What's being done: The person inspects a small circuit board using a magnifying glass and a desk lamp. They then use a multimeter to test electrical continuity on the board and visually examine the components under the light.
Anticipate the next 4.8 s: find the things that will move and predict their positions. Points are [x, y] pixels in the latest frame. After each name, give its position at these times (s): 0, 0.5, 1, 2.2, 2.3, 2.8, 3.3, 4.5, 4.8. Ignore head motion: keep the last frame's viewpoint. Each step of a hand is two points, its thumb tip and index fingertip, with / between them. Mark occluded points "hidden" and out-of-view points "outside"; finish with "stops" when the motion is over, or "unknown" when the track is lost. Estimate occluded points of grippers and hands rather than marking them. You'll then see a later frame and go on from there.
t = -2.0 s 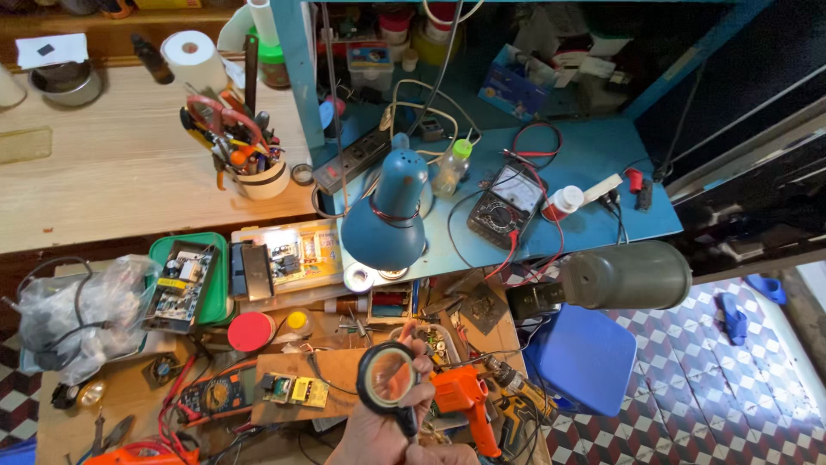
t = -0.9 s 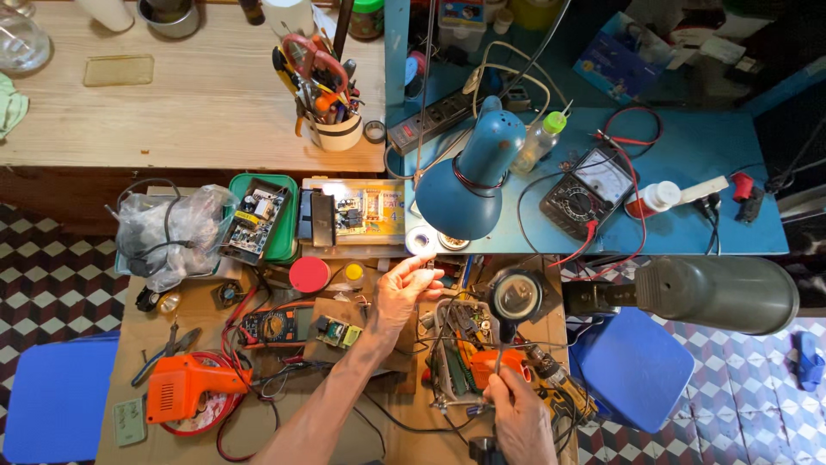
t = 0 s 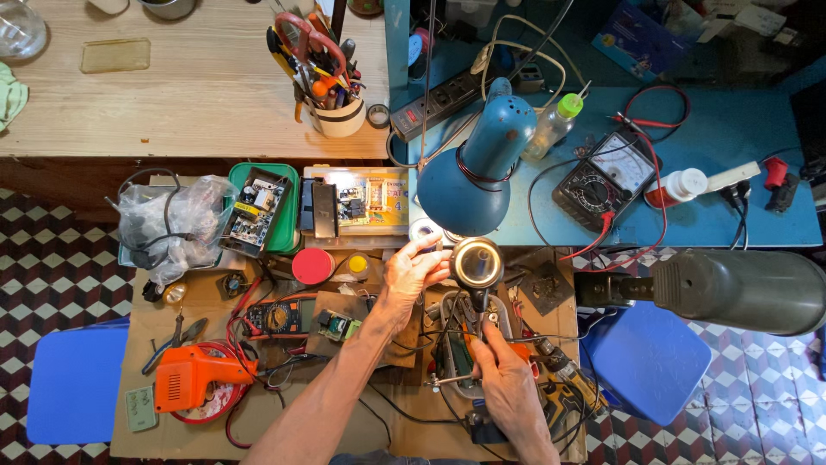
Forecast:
black magnifying glass on a helping-hands stand: [479, 298] [454, 293] [456, 293] [451, 283] stops
left hand: [439, 253]/[440, 236] [440, 264]/[448, 245] [448, 267]/[447, 243] [443, 243]/[450, 235] [443, 243]/[449, 233] [444, 243]/[451, 235] [444, 247]/[448, 232] stops
right hand: [477, 345]/[480, 322] [461, 337]/[465, 311] [463, 335]/[467, 307] [456, 322]/[460, 293] stops

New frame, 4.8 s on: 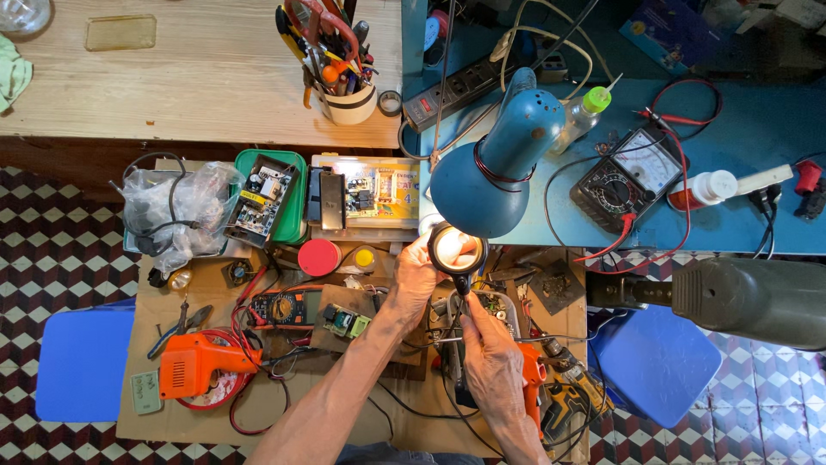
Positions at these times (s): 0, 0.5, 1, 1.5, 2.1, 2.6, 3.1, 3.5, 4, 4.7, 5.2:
black magnifying glass on a helping-hands stand: [462, 284] [463, 284] [463, 284] [462, 284] [463, 285] [463, 287] [463, 287] [462, 288] [464, 288] [492, 344] [535, 366]
left hand: [459, 249]/[464, 234] [462, 249]/[465, 236] [460, 250]/[464, 233] [461, 250]/[464, 233] [460, 253]/[462, 232] [458, 256]/[461, 235] [458, 256]/[462, 234] [459, 259]/[459, 236] [462, 260]/[461, 240] [476, 274]/[484, 272] [503, 245]/[511, 246]
right hand: [465, 322]/[470, 293] [465, 323]/[470, 292] [465, 323]/[470, 292] [465, 322]/[470, 294] [465, 323]/[471, 293] [465, 326]/[472, 296] [466, 325]/[471, 294] [464, 326]/[470, 297] [465, 326]/[470, 296] [485, 383]/[494, 358] [519, 403]/[533, 381]

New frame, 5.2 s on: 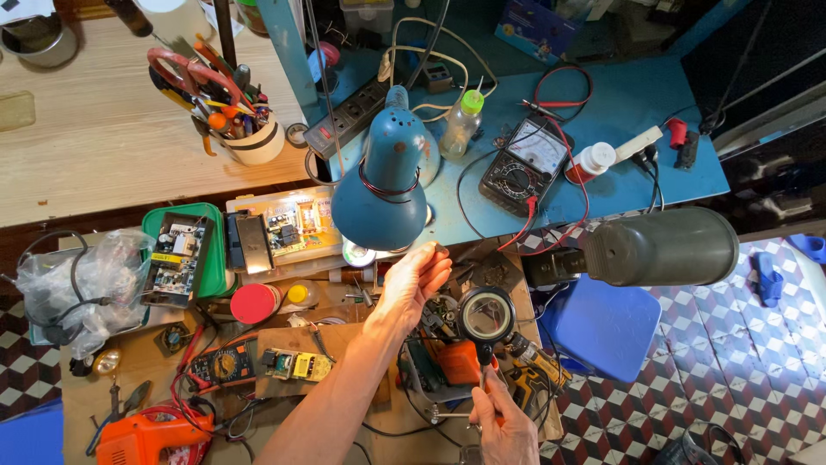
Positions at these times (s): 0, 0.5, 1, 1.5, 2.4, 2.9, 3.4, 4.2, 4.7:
black magnifying glass on a helping-hands stand: [485, 354] [484, 353] [459, 345] [174, 364] [84, 131] [105, 119] [123, 142] stops
tiny black electronic component: [439, 247] [450, 223] hidden hidden hidden hidden hidden hidden hidden
left hand: [426, 248]/[434, 247] [431, 230]/[442, 228] [429, 353]/[447, 344] [205, 348]/[204, 323] [93, 112]/[64, 122] [120, 106]/[92, 113] [139, 136]/[106, 127] [280, 395]/[245, 357] [287, 395]/[267, 360]
right hand: [478, 393]/[489, 369] [481, 392]/[490, 368] [465, 378]/[469, 353] [314, 399]/[311, 344] [406, 376]/[412, 356] [412, 376]/[416, 358] [398, 368]/[401, 349] [387, 412]/[391, 379] outside

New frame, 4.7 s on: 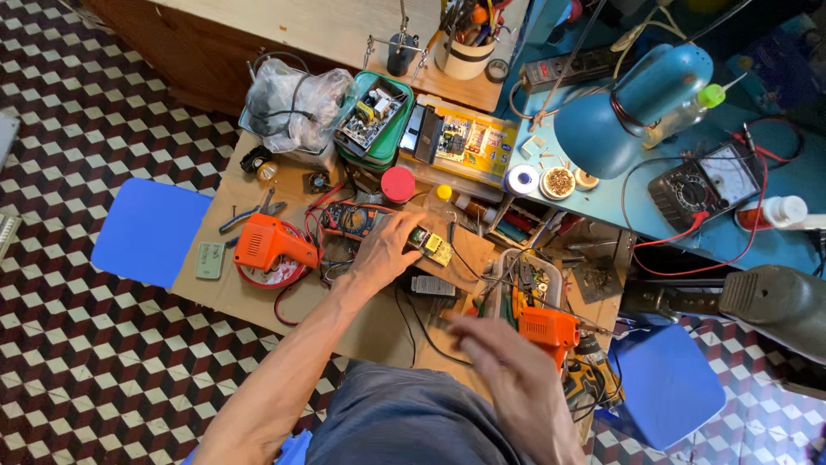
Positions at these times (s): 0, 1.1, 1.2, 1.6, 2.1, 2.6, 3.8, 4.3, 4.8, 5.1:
small circuit board with yellow transformer: [430, 244] [486, 255] [479, 258] [496, 229] [502, 215] [507, 215] [508, 219] [506, 222] stops
left hand: [417, 253]/[420, 216] [482, 255]/[475, 247] [480, 240]/[484, 248] [493, 203]/[501, 234] [499, 188]/[512, 218] [508, 189]/[513, 213] [513, 210]/[505, 207] [517, 221]/[506, 207] [522, 226]/[511, 206] [519, 228]/[510, 203]
right hand: [477, 351]/[467, 330] [527, 262]/[512, 247] [525, 255]/[511, 241] [532, 222]/[525, 210] [532, 208]/[531, 193] [534, 208]/[541, 193] [554, 211]/[538, 199] [552, 218]/[538, 203] [549, 220]/[534, 204] [546, 220]/[533, 205]

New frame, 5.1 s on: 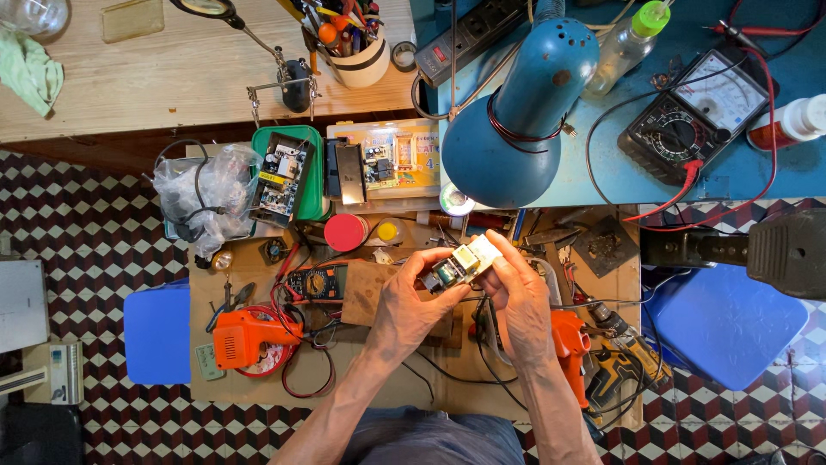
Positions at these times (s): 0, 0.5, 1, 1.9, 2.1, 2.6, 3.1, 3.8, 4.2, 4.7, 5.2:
small circuit board with yellow transformer: [462, 264] [445, 254] [445, 261] [443, 264] [444, 264] [444, 260] stops
left hand: [464, 289]/[450, 254] [453, 278]/[431, 251] [458, 287]/[428, 262] [460, 289]/[428, 264] [461, 290]/[430, 264] [453, 283]/[428, 251] [448, 281]/[434, 239] [445, 280]/[429, 244] [450, 280]/[433, 245] stops
right hand: [501, 258]/[489, 232] [466, 270]/[456, 254] [462, 268]/[459, 254] [463, 267]/[455, 258] [465, 267]/[457, 258] [465, 264]/[456, 257] [465, 262]/[456, 258] [462, 266]/[453, 257] [461, 267]/[455, 258] stops

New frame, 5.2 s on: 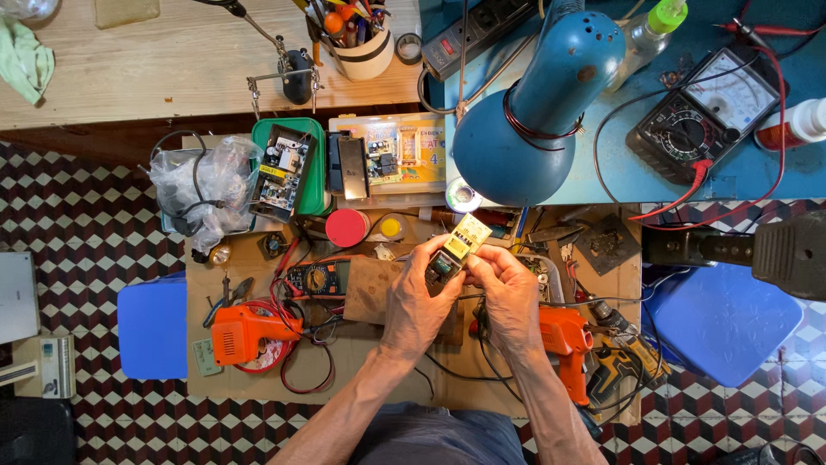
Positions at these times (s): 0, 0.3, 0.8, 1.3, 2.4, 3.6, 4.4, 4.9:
small circuit board with yellow transformer: [456, 251] [455, 249] [453, 243] [452, 245] [449, 247] [446, 236] stops
left hand: [463, 275]/[445, 239] [461, 273]/[442, 238] [460, 263]/[438, 233] [442, 238]/[446, 228] [439, 240]/[442, 232] [439, 252]/[433, 225] [430, 230]/[446, 215] [431, 224]/[451, 231]
right hand: [473, 260]/[467, 250] [475, 258]/[464, 249] [473, 247]/[463, 238] [472, 243]/[461, 234] [468, 245]/[457, 237] [464, 246]/[459, 228] [472, 236]/[461, 224] [468, 237]/[462, 225]

